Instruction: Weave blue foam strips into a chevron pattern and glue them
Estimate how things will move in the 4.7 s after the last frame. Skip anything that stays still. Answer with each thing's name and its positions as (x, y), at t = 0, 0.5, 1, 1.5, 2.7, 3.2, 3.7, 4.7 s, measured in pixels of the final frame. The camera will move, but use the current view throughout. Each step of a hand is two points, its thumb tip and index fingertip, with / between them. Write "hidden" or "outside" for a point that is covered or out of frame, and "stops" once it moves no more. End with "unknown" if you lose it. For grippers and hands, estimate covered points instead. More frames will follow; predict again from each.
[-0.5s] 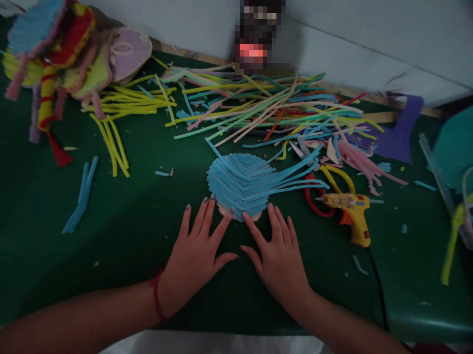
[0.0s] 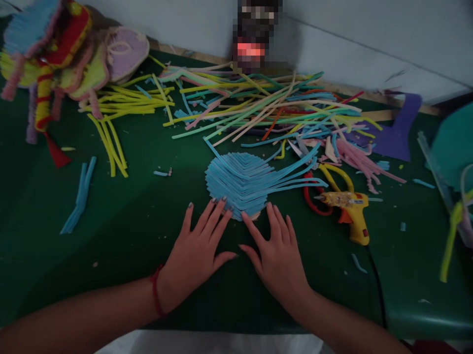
bent blue strip: (217, 152) (217, 152) (217, 152) (217, 152) (216, 159) (220, 155) (252, 218) (247, 221)
left hand: (237, 251)/(232, 214) (238, 244)/(241, 210) (239, 244)/(241, 211) (239, 243)/(240, 212) (202, 166)/(212, 154) (208, 157)/(215, 154) (231, 223)/(235, 218) (230, 229)/(230, 219)
right hand: (244, 241)/(242, 214) (243, 240)/(244, 211) (243, 238)/(244, 210) (245, 236)/(246, 208) (273, 229)/(267, 202) (278, 225)/(272, 206) (276, 237)/(284, 210) (267, 236)/(264, 229)

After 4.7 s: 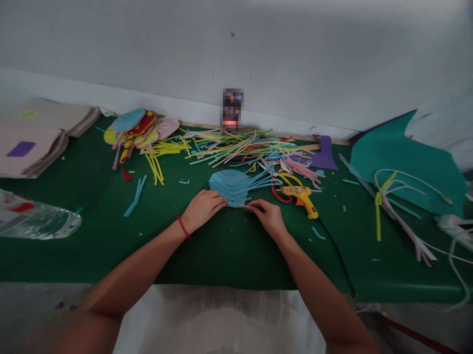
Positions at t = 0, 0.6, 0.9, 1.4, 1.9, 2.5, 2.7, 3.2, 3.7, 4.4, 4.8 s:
left hand: (226, 205)/(227, 204) (227, 204)/(226, 205) (230, 207)/(229, 207) (220, 206)/(220, 210) (224, 211)/(230, 200) (234, 227)/(230, 207) stops
right hand: (248, 207)/(248, 207) (245, 205)/(243, 203) (243, 206)/(240, 205) (239, 209)/(238, 212) (239, 210)/(238, 213) (235, 209)/(233, 211) (236, 209)/(234, 210) stops

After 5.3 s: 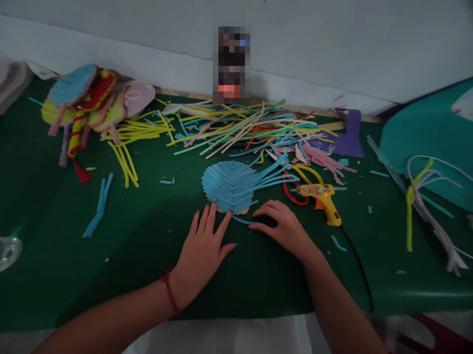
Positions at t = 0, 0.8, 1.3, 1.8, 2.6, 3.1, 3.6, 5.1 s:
right hand: (253, 223)/(256, 217) (240, 220)/(237, 217) (241, 220)/(236, 219) (241, 220)/(238, 222) (244, 219)/(240, 221) (243, 220)/(237, 217) (243, 218)/(237, 217) (257, 209)/(252, 206)

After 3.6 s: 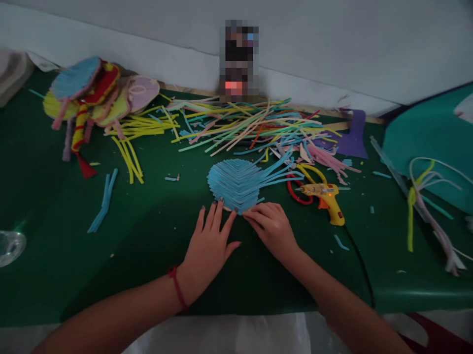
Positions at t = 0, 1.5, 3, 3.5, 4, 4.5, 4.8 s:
yellow hot glue gun: (327, 197) (327, 197) (327, 197) (327, 197) (327, 197) (326, 193) (337, 191)
left hand: (239, 239)/(235, 211) (237, 239)/(239, 213) (237, 239)/(239, 212) (239, 239)/(239, 213) (238, 236)/(241, 211) (220, 202)/(221, 199) (233, 209)/(231, 205)
right hand: (248, 216)/(242, 215) (262, 207)/(257, 204) (258, 202)/(260, 203) (264, 204)/(263, 204) (311, 191)/(309, 191) (326, 196)/(326, 200) (333, 194)/(336, 197)

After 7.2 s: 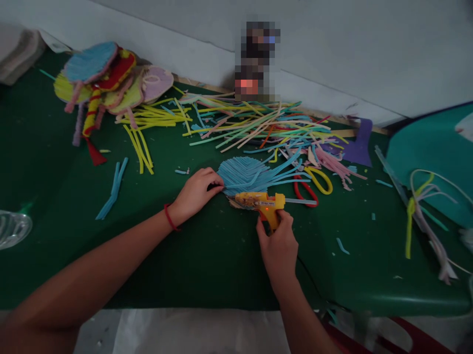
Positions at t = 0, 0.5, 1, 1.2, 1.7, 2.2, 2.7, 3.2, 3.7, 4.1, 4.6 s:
yellow hot glue gun: (268, 206) (275, 212) (281, 219) (284, 221) (299, 225) (299, 222) (301, 221) (309, 221) (359, 210) (355, 211) (355, 211)
bent blue strip: (234, 194) (239, 198) (245, 203) (246, 204) (248, 204) (248, 205) (248, 205) (249, 204) (249, 205) (252, 206) (253, 213)
left hand: (223, 186)/(223, 188) (224, 186)/(222, 188) (223, 186)/(222, 188) (223, 186)/(222, 188) (223, 186)/(223, 187) (224, 186)/(223, 187) (225, 185)/(223, 188) (226, 185)/(223, 188) (224, 185)/(222, 186) (229, 192)/(227, 193) (227, 198)/(228, 199)
right hand: (262, 218)/(273, 211) (267, 224)/(279, 220) (274, 231)/(285, 227) (275, 234)/(287, 231) (289, 235)/(304, 233) (288, 234)/(302, 231) (292, 233)/(305, 229) (296, 231)/(313, 227) (341, 216)/(364, 216) (300, 193)/(292, 186) (273, 206)/(273, 207)

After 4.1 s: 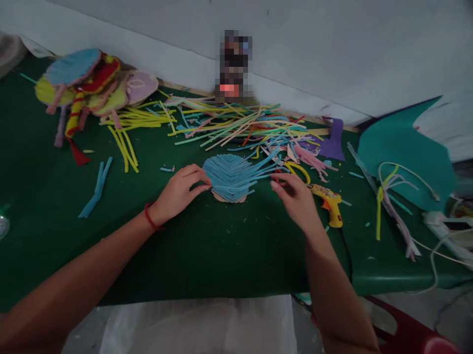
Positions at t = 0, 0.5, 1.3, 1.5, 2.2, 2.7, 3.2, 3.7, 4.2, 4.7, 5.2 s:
left hand: (211, 185)/(210, 187) (211, 191)/(212, 193) (209, 192)/(215, 187) (223, 223)/(220, 197) (224, 229)/(224, 201) (224, 228)/(225, 202) (221, 228)/(225, 202) (229, 205)/(231, 204) (239, 199)/(237, 200) stops
right hand: (275, 183)/(270, 178) (253, 196)/(254, 198) (249, 193)/(249, 194) (249, 193)/(248, 194) (249, 194)/(247, 194) (249, 192)/(248, 193) (247, 192)/(247, 193) (257, 189)/(254, 191) (256, 191)/(249, 193) stops

